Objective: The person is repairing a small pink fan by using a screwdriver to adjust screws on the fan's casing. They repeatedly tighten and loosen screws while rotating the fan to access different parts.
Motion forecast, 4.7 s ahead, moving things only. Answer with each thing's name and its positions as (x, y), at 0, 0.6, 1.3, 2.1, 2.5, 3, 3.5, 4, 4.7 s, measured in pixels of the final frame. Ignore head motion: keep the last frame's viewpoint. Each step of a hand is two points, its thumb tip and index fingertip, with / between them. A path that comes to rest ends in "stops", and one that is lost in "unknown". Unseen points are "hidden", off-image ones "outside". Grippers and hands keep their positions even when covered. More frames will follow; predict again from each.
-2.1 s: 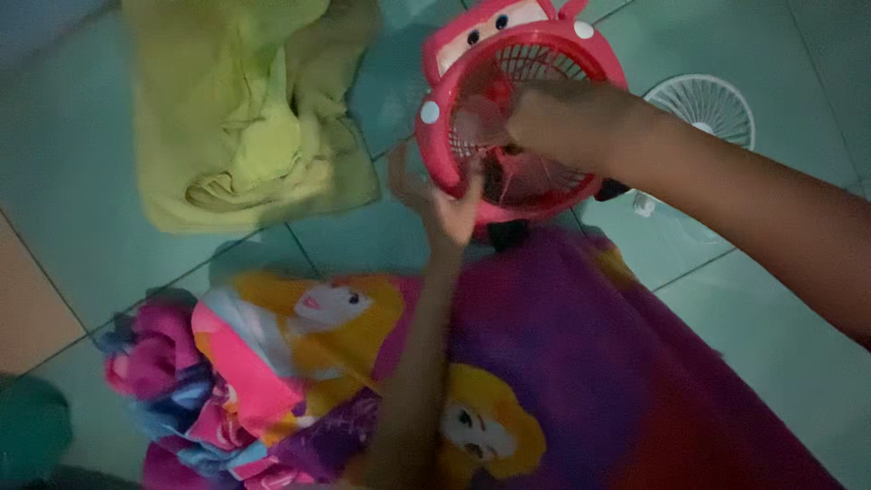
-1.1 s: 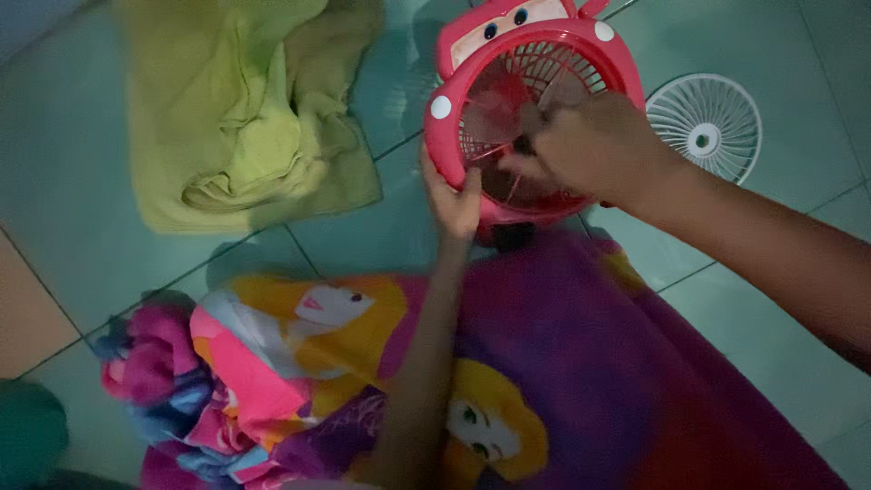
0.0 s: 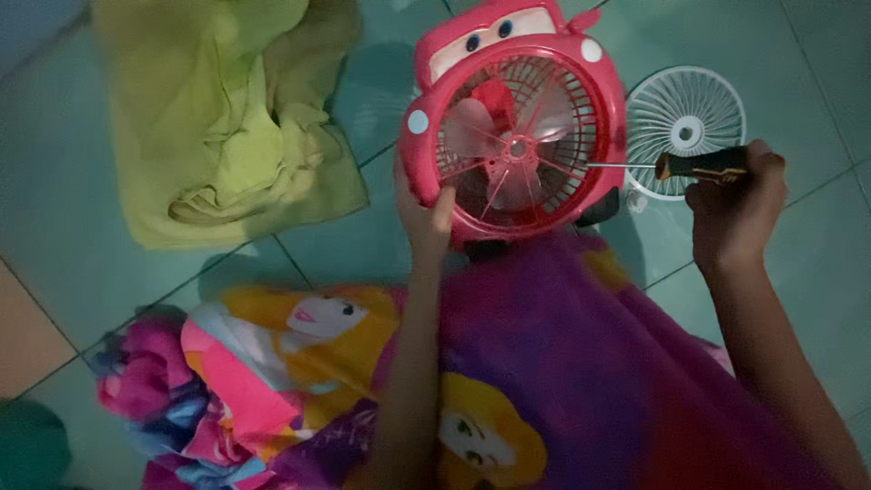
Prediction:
pink car-shaped fan: (514, 131) (528, 135) (515, 126) (516, 125) (526, 121) (529, 119) (528, 112) (525, 118) (523, 124)
black and yellow screwdriver: (691, 166) (655, 200) (610, 195) (590, 184) (584, 178) (587, 168) (583, 175) (583, 164) (581, 177)
left hand: (445, 187)/(402, 143) (454, 184)/(418, 133) (443, 168)/(405, 129) (448, 165)/(401, 129) (481, 177)/(426, 141) (484, 174)/(427, 140) (473, 176)/(417, 151) (472, 174)/(419, 145) (464, 180)/(412, 156)
right hand: (758, 154)/(736, 177) (670, 190)/(676, 195) (596, 199)/(616, 178) (567, 193)/(589, 170) (584, 169)/(613, 180) (621, 206)/(584, 189) (581, 181)/(603, 174) (616, 192)/(556, 181) (579, 192)/(586, 171)

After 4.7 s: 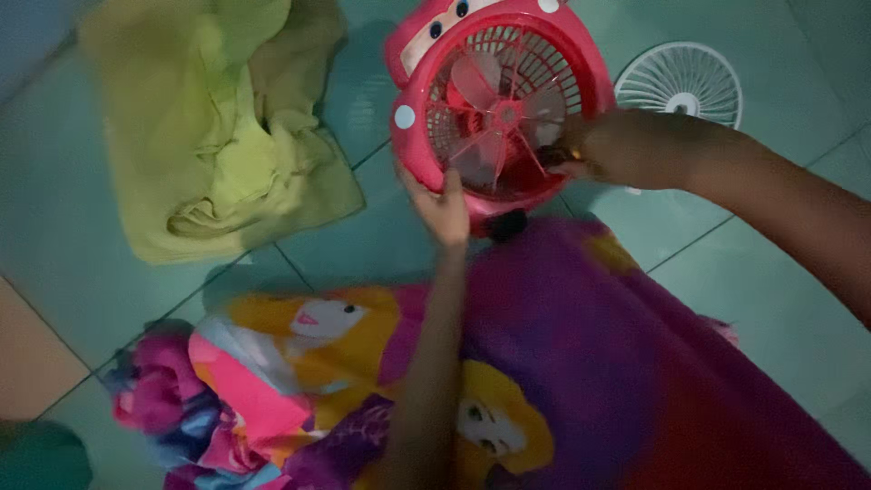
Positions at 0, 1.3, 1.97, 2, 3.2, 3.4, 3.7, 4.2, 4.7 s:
pink car-shaped fan: (502, 109) (484, 91) (486, 89) (490, 89) (482, 94) stops
black and yellow screwdriver: (561, 155) (534, 152) (521, 152) (522, 151) (528, 145) (531, 132) (530, 137) (516, 161) (527, 161)
left hand: (449, 171)/(395, 152) (527, 171)/(510, 146) (535, 176)/(512, 161) (534, 178)/(514, 164) (536, 160)/(510, 143) (540, 167)/(500, 116) (521, 169)/(489, 133) (490, 192)/(492, 167) (514, 196)/(506, 178)
right hand: (559, 171)/(566, 150) (520, 174)/(557, 119) (527, 166)/(532, 152) (527, 164)/(530, 147) (523, 150)/(548, 147) (536, 162)/(529, 128) (561, 163)/(499, 162) (508, 177)/(529, 154) (533, 196)/(518, 180)

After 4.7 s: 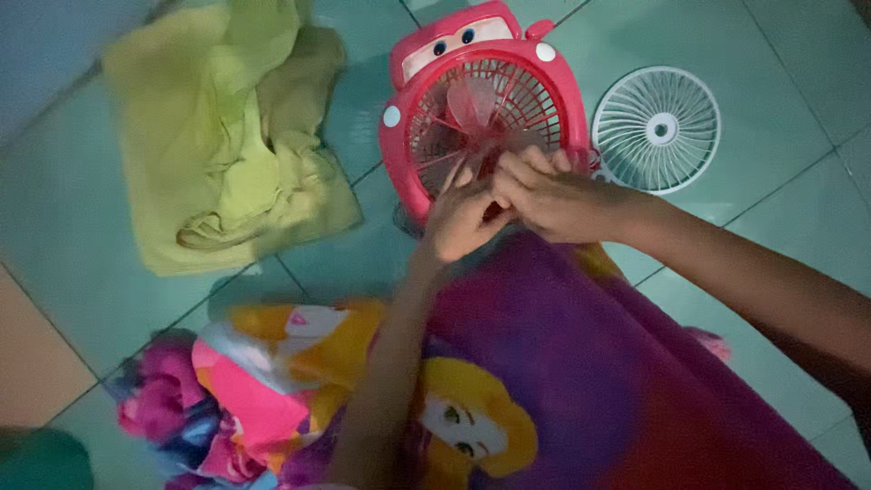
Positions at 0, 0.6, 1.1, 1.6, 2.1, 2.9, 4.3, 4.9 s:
black and yellow screwdriver: (521, 179) (534, 179) (529, 178) (532, 178) (535, 177) (516, 171) (500, 169) (523, 172)
left hand: (512, 213)/(504, 195) (530, 191)/(510, 179) (505, 207)/(495, 161) (513, 204)/(502, 180) (525, 196)/(509, 187) (508, 198)/(493, 176) (507, 197)/(501, 170) (518, 187)/(502, 160)
right hand: (527, 212)/(511, 197) (523, 189)/(565, 193) (544, 199)/(526, 174) (541, 188)/(532, 185) (529, 191)/(559, 177) (534, 196)/(508, 188) (530, 181)/(510, 170) (535, 216)/(523, 148)

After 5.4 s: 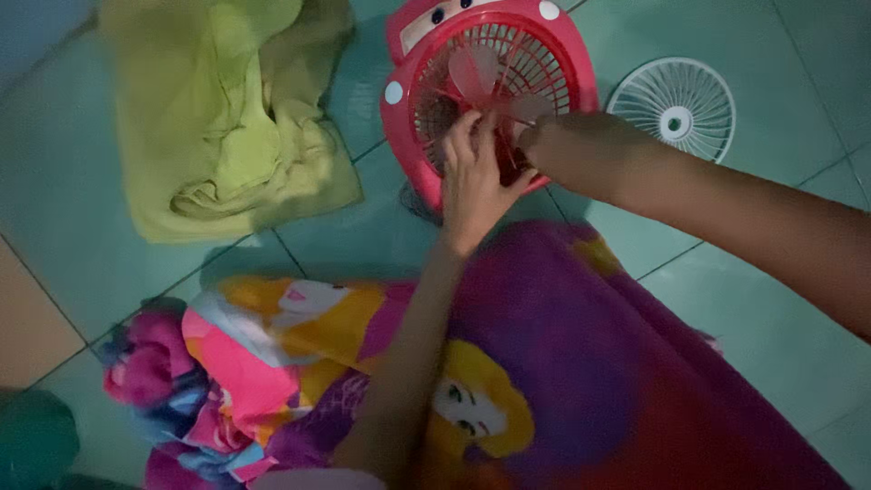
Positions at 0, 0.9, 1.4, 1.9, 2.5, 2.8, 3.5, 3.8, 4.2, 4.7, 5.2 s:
black and yellow screwdriver: (523, 142) (529, 141) (525, 140) (533, 156) (530, 141) (527, 123) (527, 125) (533, 136) (529, 138) (528, 151) (548, 169)
left hand: (532, 171)/(491, 116) (531, 157)/(509, 141) (523, 180)/(509, 142) (535, 176)/(515, 147) (543, 170)/(506, 133) (510, 181)/(443, 131) (461, 172)/(387, 147) (463, 171)/(390, 143) (464, 171)/(395, 138) (438, 156)/(396, 140) (442, 166)/(396, 134)
right hand: (554, 162)/(552, 157) (533, 167)/(568, 148) (557, 152)/(541, 138) (563, 175)/(513, 171) (544, 169)/(521, 139) (553, 157)/(528, 153) (546, 165)/(522, 153) (541, 157)/(552, 134) (544, 172)/(526, 129) (533, 169)/(526, 131) (540, 190)/(566, 158)

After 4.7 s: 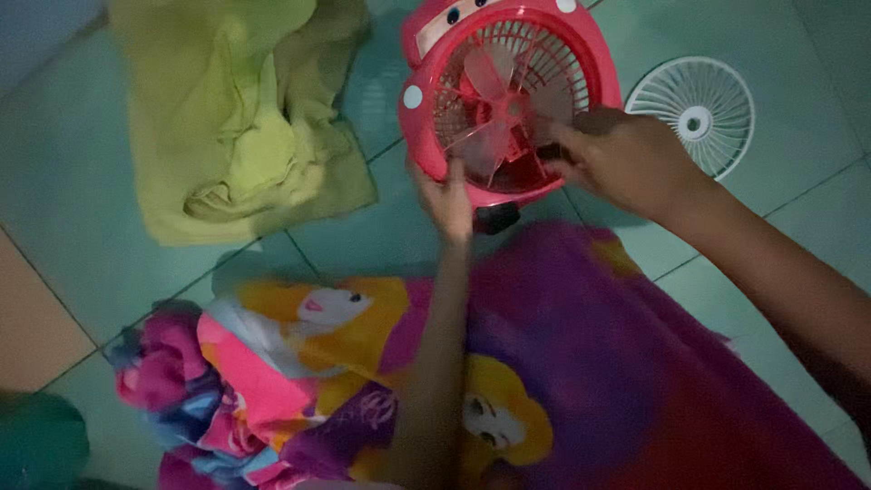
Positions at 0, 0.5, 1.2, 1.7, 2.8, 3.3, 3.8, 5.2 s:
pink car-shaped fan: (509, 101) (514, 97) (537, 86) (540, 78) (515, 85) (515, 84) (536, 77) (545, 108)
black and yellow screwdriver: (555, 152) (573, 170) (615, 155) (620, 158) (665, 96) (664, 109) (668, 99) (629, 144)
left hand: (457, 157)/(414, 140) (462, 167)/(416, 134) (485, 157)/(423, 120) (488, 157)/(428, 114) (450, 161)/(404, 123) (452, 158)/(398, 119) (479, 150)/(422, 104) (468, 156)/(439, 99)
right hand: (560, 170)/(554, 132) (564, 192)/(591, 160) (618, 169)/(636, 143) (611, 194)/(619, 146) (667, 114)/(648, 119) (633, 131)/(633, 124) (656, 119)/(648, 113) (614, 157)/(645, 130)

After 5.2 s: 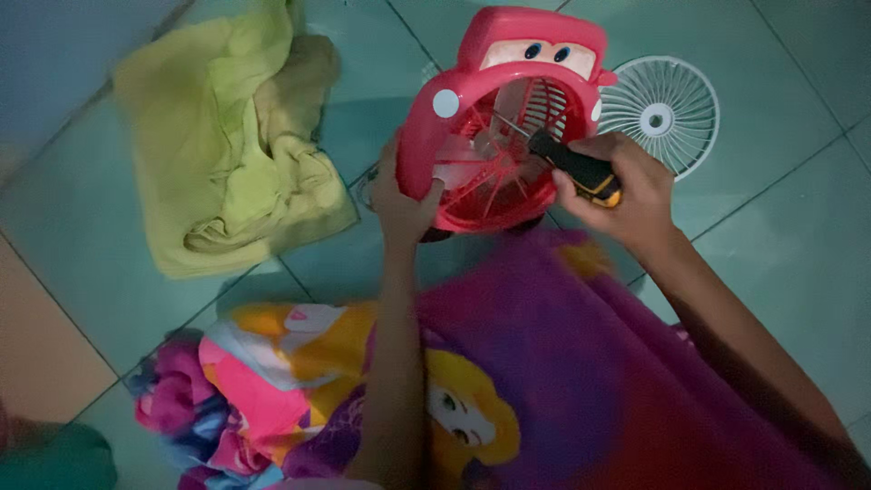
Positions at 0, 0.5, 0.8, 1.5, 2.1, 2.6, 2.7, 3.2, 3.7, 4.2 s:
pink car-shaped fan: (501, 128) (497, 127) (487, 129) (519, 122) (497, 118) (445, 107) (438, 105) (457, 91) (440, 93) (386, 98)
black and yellow screwdriver: (566, 161) (589, 181) (607, 196) (581, 138) (630, 157) (658, 153) (649, 156) (620, 153) (606, 132) (628, 139)
left hand: (434, 179)/(399, 129) (428, 181)/(396, 134) (423, 181)/(380, 140) (467, 176)/(430, 125) (436, 164)/(395, 122) (376, 161)/(348, 132) (376, 162)/(353, 132) (386, 119)/(356, 91) (388, 131)/(355, 128) (406, 129)/(330, 115)
right hand: (554, 174)/(579, 147) (576, 191)/(604, 172) (599, 199)/(626, 188) (569, 153)/(602, 133) (629, 154)/(657, 154) (698, 129)/(691, 142) (690, 132)/(679, 141) (616, 123)/(616, 127) (649, 94)/(597, 113) (675, 109)/(624, 119)

